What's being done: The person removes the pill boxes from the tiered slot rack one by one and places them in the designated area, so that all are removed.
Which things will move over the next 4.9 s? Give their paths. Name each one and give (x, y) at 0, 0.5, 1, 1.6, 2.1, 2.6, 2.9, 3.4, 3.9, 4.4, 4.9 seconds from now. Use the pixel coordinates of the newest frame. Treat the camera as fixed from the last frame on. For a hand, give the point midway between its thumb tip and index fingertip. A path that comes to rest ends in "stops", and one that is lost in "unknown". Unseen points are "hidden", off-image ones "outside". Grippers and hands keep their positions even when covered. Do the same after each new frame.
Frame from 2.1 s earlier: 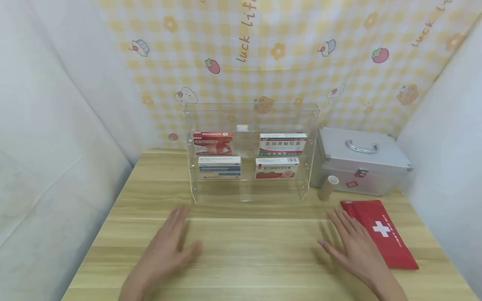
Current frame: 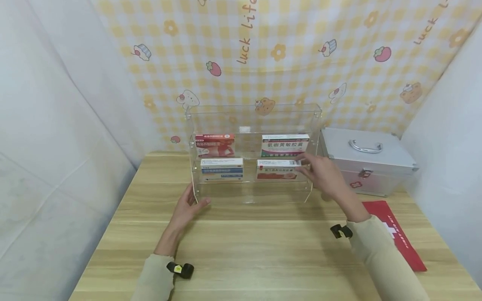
white and red pill box: (279, 170) (277, 169) (281, 162) (290, 169) (293, 220) stops
right hand: (293, 165) (295, 163) (300, 156) (313, 164) (311, 210) (308, 210) (306, 208) (306, 208) (306, 208) (313, 195) (263, 167)

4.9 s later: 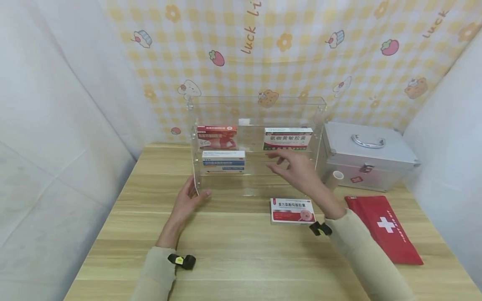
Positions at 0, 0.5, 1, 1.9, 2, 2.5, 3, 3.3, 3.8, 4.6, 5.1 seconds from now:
white and blue pill box: (224, 161) (224, 161) (223, 162) (224, 163) (224, 163) (225, 150) (226, 142) (226, 159) (235, 198) (232, 211) (232, 211)
right hand: (265, 161) (243, 155) (238, 158) (238, 159) (238, 158) (241, 145) (244, 136) (244, 151) (251, 188) (245, 200) (245, 200)

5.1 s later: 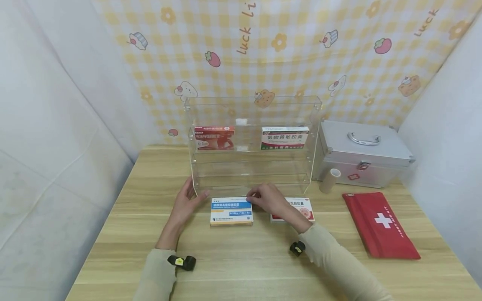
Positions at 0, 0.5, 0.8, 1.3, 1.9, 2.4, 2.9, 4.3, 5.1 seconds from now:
white, green and magenta pill box: (285, 138) (285, 138) (285, 138) (285, 138) (285, 138) (284, 137) (283, 137) (284, 125) (293, 120)
right hand: (244, 200) (243, 200) (243, 200) (255, 192) (303, 137) (302, 130) (299, 132) (307, 118) (320, 112)

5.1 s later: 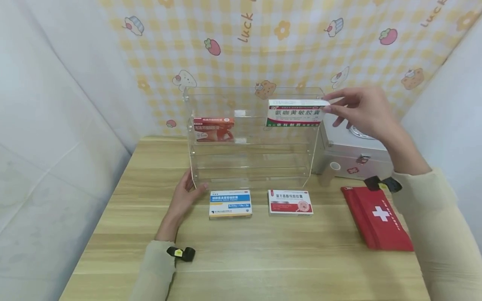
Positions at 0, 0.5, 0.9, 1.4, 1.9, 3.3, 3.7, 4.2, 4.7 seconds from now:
white, green and magenta pill box: (296, 113) (296, 172) (295, 218) (294, 236) stops
right hand: (323, 105) (321, 168) (318, 211) (315, 227) (310, 223) (316, 213) (290, 178) (238, 127) (227, 122)

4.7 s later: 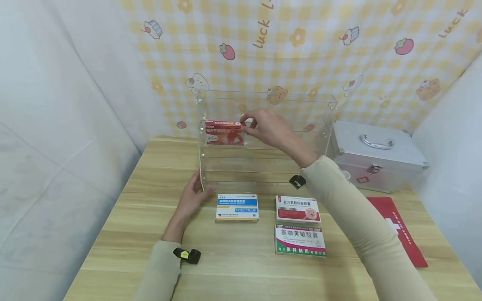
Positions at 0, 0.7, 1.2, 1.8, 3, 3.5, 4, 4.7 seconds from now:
red-orange pill box: (224, 133) (224, 134) (224, 133) (223, 127) (238, 183) (239, 243) (239, 241) (240, 238)
right hand: (238, 126) (237, 128) (238, 128) (238, 121) (257, 176) (254, 231) (253, 229) (253, 227)

